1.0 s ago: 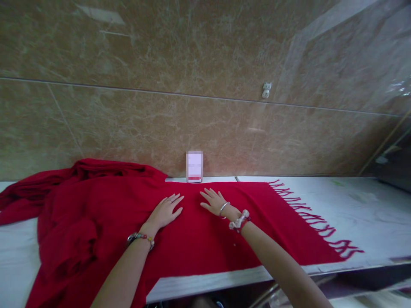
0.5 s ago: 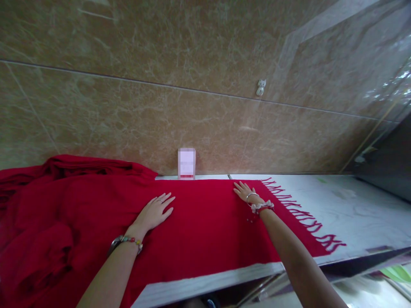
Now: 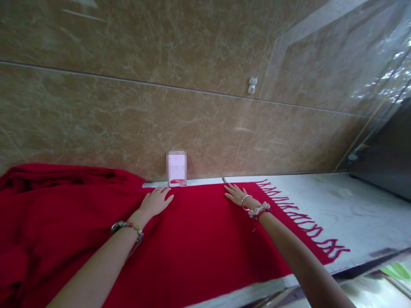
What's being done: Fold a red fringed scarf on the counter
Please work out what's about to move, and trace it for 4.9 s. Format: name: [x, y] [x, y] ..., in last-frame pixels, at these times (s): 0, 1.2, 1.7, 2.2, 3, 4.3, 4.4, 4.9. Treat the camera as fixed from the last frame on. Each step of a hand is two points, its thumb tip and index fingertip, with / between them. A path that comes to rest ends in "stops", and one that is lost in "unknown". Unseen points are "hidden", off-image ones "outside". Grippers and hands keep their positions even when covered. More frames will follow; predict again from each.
red fringed scarf: [175, 235] [175, 238] [177, 237] [178, 235] [182, 244] [180, 244] [177, 250] [176, 247]
left hand: [170, 197]/[169, 191] [171, 199]/[167, 189] [171, 199]/[167, 190] [169, 199]/[171, 199] [184, 223]/[184, 209] unknown
right hand: [226, 193]/[223, 186] [236, 189]/[236, 183] unknown

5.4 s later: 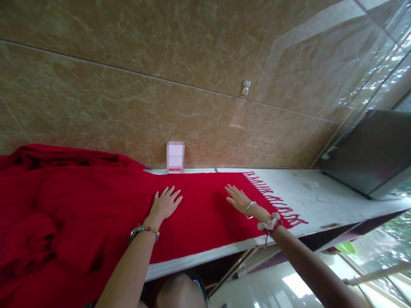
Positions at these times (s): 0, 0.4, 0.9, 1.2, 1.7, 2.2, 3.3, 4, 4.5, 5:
red fringed scarf: [175, 221] [172, 221] [174, 218] [174, 211] [173, 214] [174, 215] [174, 216] [170, 219] [165, 219] [161, 222]
left hand: [179, 197]/[179, 191] [174, 196]/[172, 189] [176, 195]/[172, 187] [161, 181]/[156, 175] [160, 184]/[157, 177] [160, 183]/[157, 177] [160, 183]/[157, 177] [166, 195]/[166, 187] [165, 204]/[168, 195] [166, 203]/[169, 195]
right hand: [227, 200]/[223, 189] [186, 210]/[184, 198] unknown

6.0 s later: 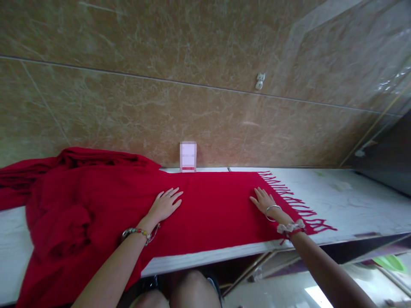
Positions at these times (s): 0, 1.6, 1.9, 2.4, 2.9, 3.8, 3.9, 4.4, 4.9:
red fringed scarf: [185, 216] [186, 211] [186, 210] [186, 213] [183, 215] [178, 223] [177, 219] [177, 196] [177, 199]
left hand: [179, 200]/[182, 193] [169, 175]/[170, 172] [166, 172]/[168, 173] [162, 173]/[164, 175] [152, 180]/[151, 181] [154, 237]/[163, 215] [156, 231]/[163, 211] [151, 204]/[155, 190] [154, 209]/[165, 196]
right hand: [251, 198]/[253, 190] [234, 178]/[229, 171] [233, 172]/[228, 170] [236, 174]/[234, 174] [261, 181]/[257, 183] [261, 217]/[255, 206] [254, 214]/[249, 204] [238, 194]/[235, 187] [241, 193]/[239, 189]

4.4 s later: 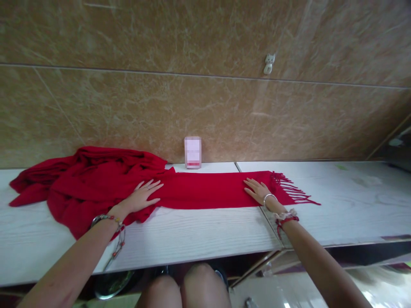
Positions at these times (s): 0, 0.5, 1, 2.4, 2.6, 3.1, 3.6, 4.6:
red fringed scarf: [183, 191] [183, 194] [188, 181] stops
left hand: [158, 199]/[162, 185] [160, 203]/[170, 191] [196, 201]/[204, 193] [194, 202]/[202, 198] [188, 201]/[203, 196] [195, 203]/[204, 197] [189, 197]/[204, 193] [190, 195]/[197, 191]
right hand: [245, 189]/[241, 182] [249, 189]/[246, 184] [265, 186]/[268, 182] [264, 189]/[262, 187] [248, 197]/[246, 194] [247, 199]/[244, 197] [242, 198]/[240, 197] [257, 193]/[251, 193]

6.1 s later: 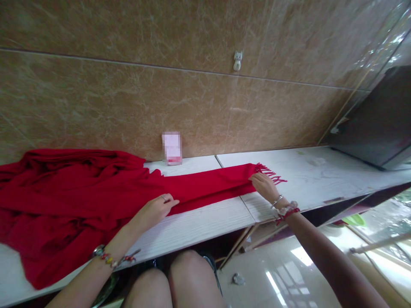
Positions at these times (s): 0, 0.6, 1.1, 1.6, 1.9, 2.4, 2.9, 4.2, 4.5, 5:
red fringed scarf: [172, 188] [173, 183] [174, 191] [171, 193] [171, 193] [172, 193] [173, 193] [175, 195] [172, 195] [165, 194]
left hand: [168, 207]/[179, 207] [192, 198]/[196, 196] [220, 198]/[223, 189] [220, 198]/[222, 189] [219, 198]/[223, 189] [219, 196]/[223, 188] [217, 193]/[211, 181] [219, 195]/[212, 181] [210, 189]/[204, 179] [196, 190]/[191, 181]
right hand: [252, 181]/[246, 184] [252, 185]/[245, 186] [264, 184]/[256, 179] [272, 181]/[266, 177] [270, 181]/[265, 179] [274, 180]/[270, 178] [227, 184]/[222, 178] [236, 169]/[235, 163] [217, 179]/[215, 172] [224, 175]/[222, 169]

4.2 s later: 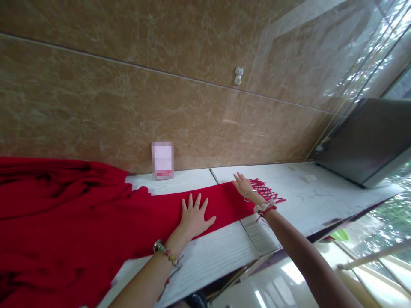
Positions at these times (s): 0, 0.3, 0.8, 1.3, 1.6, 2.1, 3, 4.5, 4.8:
red fringed scarf: [162, 216] [158, 216] [149, 216] [145, 214] [154, 216] stops
left hand: [215, 217]/[206, 198] [205, 209]/[197, 196] [189, 211]/[183, 199] [175, 212]/[174, 199] [139, 241]/[153, 214] [137, 244]/[151, 226] [125, 237]/[135, 229] [130, 238]/[135, 238] [147, 250]/[154, 242]
right hand: [232, 183]/[231, 177] [212, 196]/[210, 187] [219, 191]/[217, 183] [218, 189]/[215, 181] [178, 222]/[171, 214] [172, 235]/[164, 233] [171, 227]/[168, 228] [173, 239]/[167, 242] [173, 241]/[166, 243]

